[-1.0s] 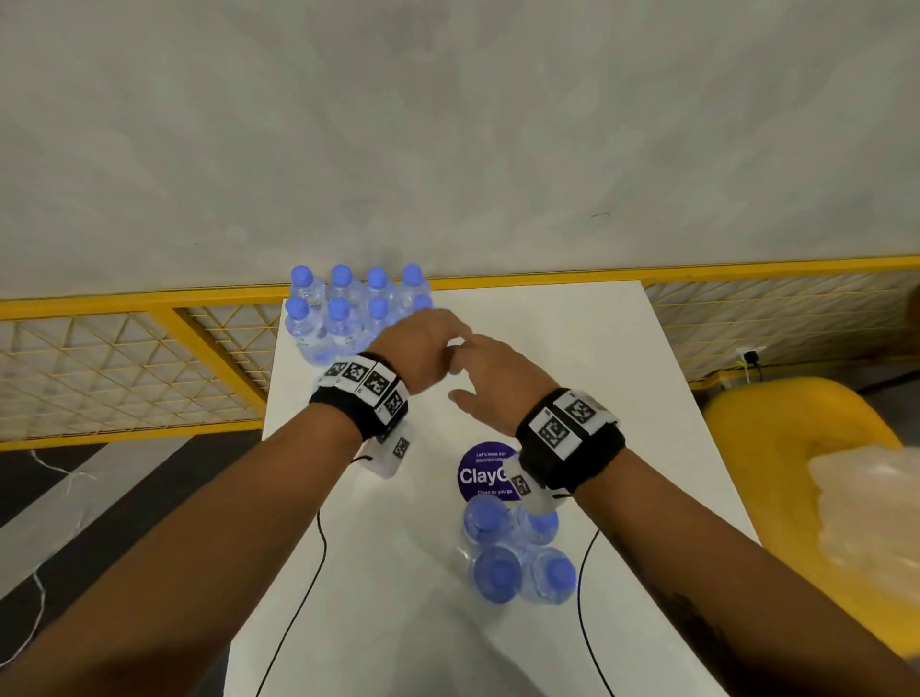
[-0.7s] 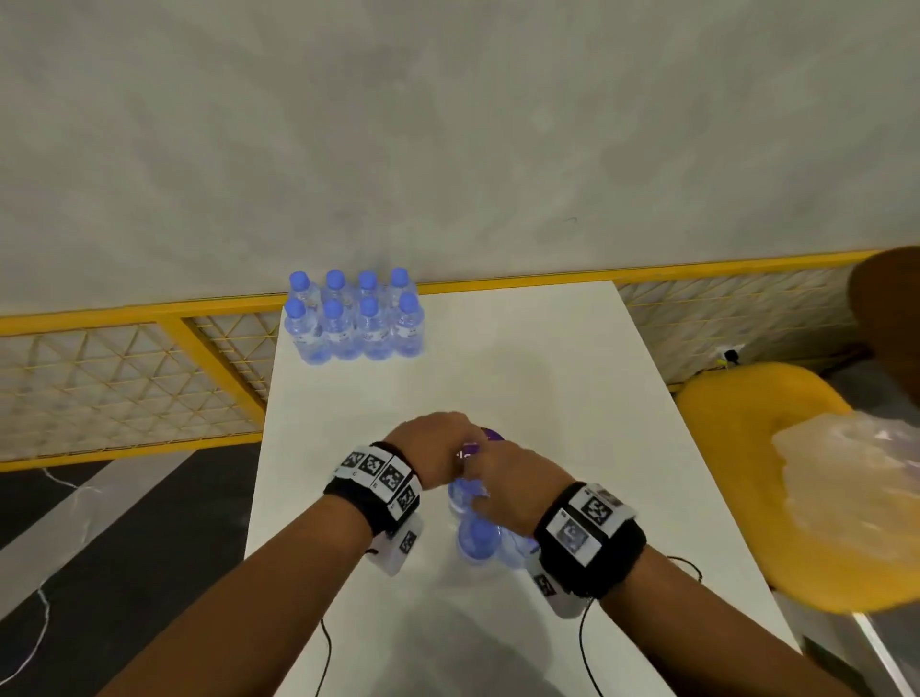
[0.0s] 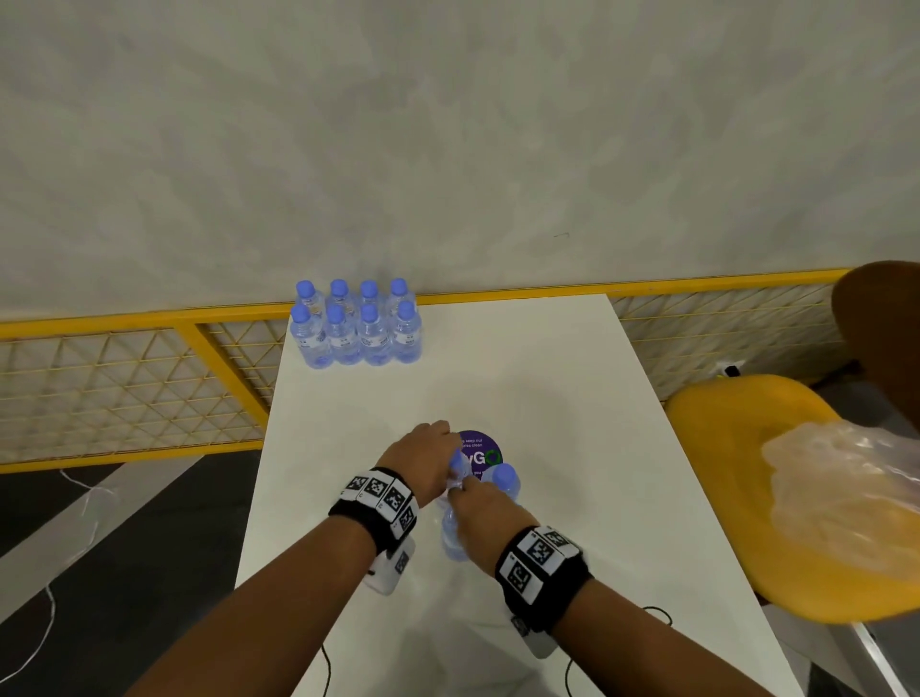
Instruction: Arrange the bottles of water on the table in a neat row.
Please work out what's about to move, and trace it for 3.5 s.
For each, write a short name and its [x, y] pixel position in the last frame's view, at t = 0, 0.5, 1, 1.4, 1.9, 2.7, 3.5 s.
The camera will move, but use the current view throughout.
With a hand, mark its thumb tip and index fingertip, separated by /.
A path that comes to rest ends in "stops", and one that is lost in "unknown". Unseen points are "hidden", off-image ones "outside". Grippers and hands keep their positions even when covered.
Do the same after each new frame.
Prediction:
small water bottle with blue cap: [457, 470] [448, 327] [432, 307] [432, 301] stops
small water bottle with blue cap: [454, 532] [450, 391] [436, 346] [433, 335] [433, 335] [438, 322] [438, 322]
small water bottle with blue cap: [500, 481] [500, 481] [500, 481] [500, 481] [500, 481] [498, 493] [495, 355]
left hand: [449, 473]/[451, 454] [447, 311]/[446, 300] [431, 298]/[428, 290] [428, 294]/[429, 293] [426, 295]/[430, 287] [509, 481]/[509, 476] [498, 334]/[491, 325]
right hand: [466, 513]/[462, 501] [447, 371]/[455, 365] [435, 329]/[440, 323] [433, 311]/[429, 285] [433, 315]/[432, 301] [512, 499]/[510, 483] [515, 529]/[509, 518]

